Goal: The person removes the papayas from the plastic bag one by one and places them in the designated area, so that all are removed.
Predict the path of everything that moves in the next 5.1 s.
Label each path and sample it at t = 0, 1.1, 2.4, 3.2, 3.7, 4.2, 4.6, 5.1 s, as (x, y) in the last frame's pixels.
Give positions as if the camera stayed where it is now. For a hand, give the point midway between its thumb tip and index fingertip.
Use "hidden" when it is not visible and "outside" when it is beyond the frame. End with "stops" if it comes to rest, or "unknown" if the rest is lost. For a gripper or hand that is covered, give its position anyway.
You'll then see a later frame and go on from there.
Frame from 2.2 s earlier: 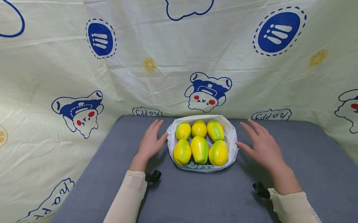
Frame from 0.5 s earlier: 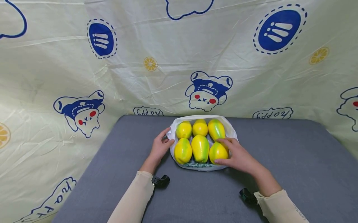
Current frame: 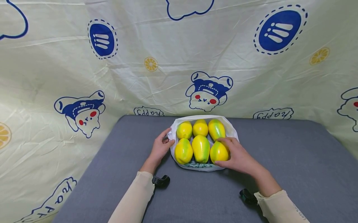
yellow-green papaya: (219, 152) (254, 131) (256, 139) stops
right hand: (222, 150) (254, 130) (258, 137) (258, 132) (250, 127) (226, 135) (214, 141) (206, 144)

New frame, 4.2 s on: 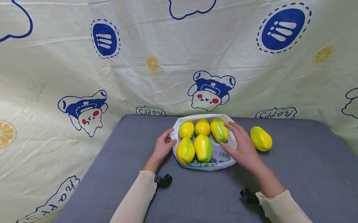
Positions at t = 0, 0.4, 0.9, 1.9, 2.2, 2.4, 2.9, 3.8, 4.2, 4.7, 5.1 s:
yellow-green papaya: (203, 149) (203, 149) (203, 148) (203, 149) (204, 149) (206, 147) (219, 134) (262, 124) (278, 126) (284, 135) (283, 140)
right hand: (228, 134) (216, 141) (209, 144) (208, 147) (209, 147) (212, 145) (227, 132) (267, 117) (282, 119) (290, 126) (289, 132)

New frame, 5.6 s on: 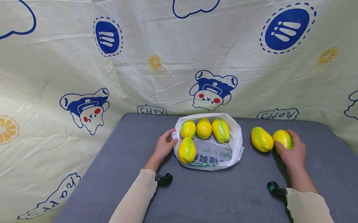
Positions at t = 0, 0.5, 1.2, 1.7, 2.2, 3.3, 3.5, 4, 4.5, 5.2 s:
yellow-green papaya: (221, 131) (221, 131) (221, 131) (221, 131) (221, 131) (219, 130) (219, 129) (220, 129) (222, 129) (246, 141)
right hand: (289, 136) (290, 135) (295, 130) (280, 119) (242, 121) (226, 125) (225, 125) (227, 126) (230, 126) (253, 139)

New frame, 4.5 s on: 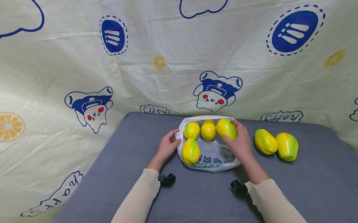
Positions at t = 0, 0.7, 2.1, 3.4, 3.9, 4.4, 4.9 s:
yellow-green papaya: (227, 131) (251, 144) (278, 165) (280, 168) stops
right hand: (234, 128) (258, 141) (282, 161) (282, 157) (271, 137) (255, 125) (250, 132)

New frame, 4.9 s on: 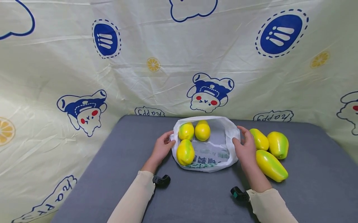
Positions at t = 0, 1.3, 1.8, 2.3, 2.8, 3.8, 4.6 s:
yellow-green papaya: (186, 152) (186, 152) (186, 152) (188, 152) (188, 153) (176, 129) (155, 125)
left hand: (181, 135) (188, 133) (192, 141) (194, 143) (197, 145) (180, 124) (160, 121)
right hand: (242, 131) (240, 138) stops

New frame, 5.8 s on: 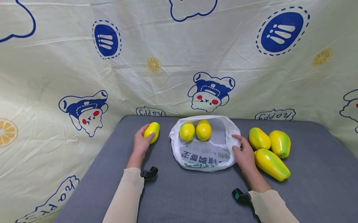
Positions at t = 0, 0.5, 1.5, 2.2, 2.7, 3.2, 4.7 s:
left hand: (158, 129) (158, 128) (156, 122) (186, 125) (194, 126) (195, 128) (190, 127)

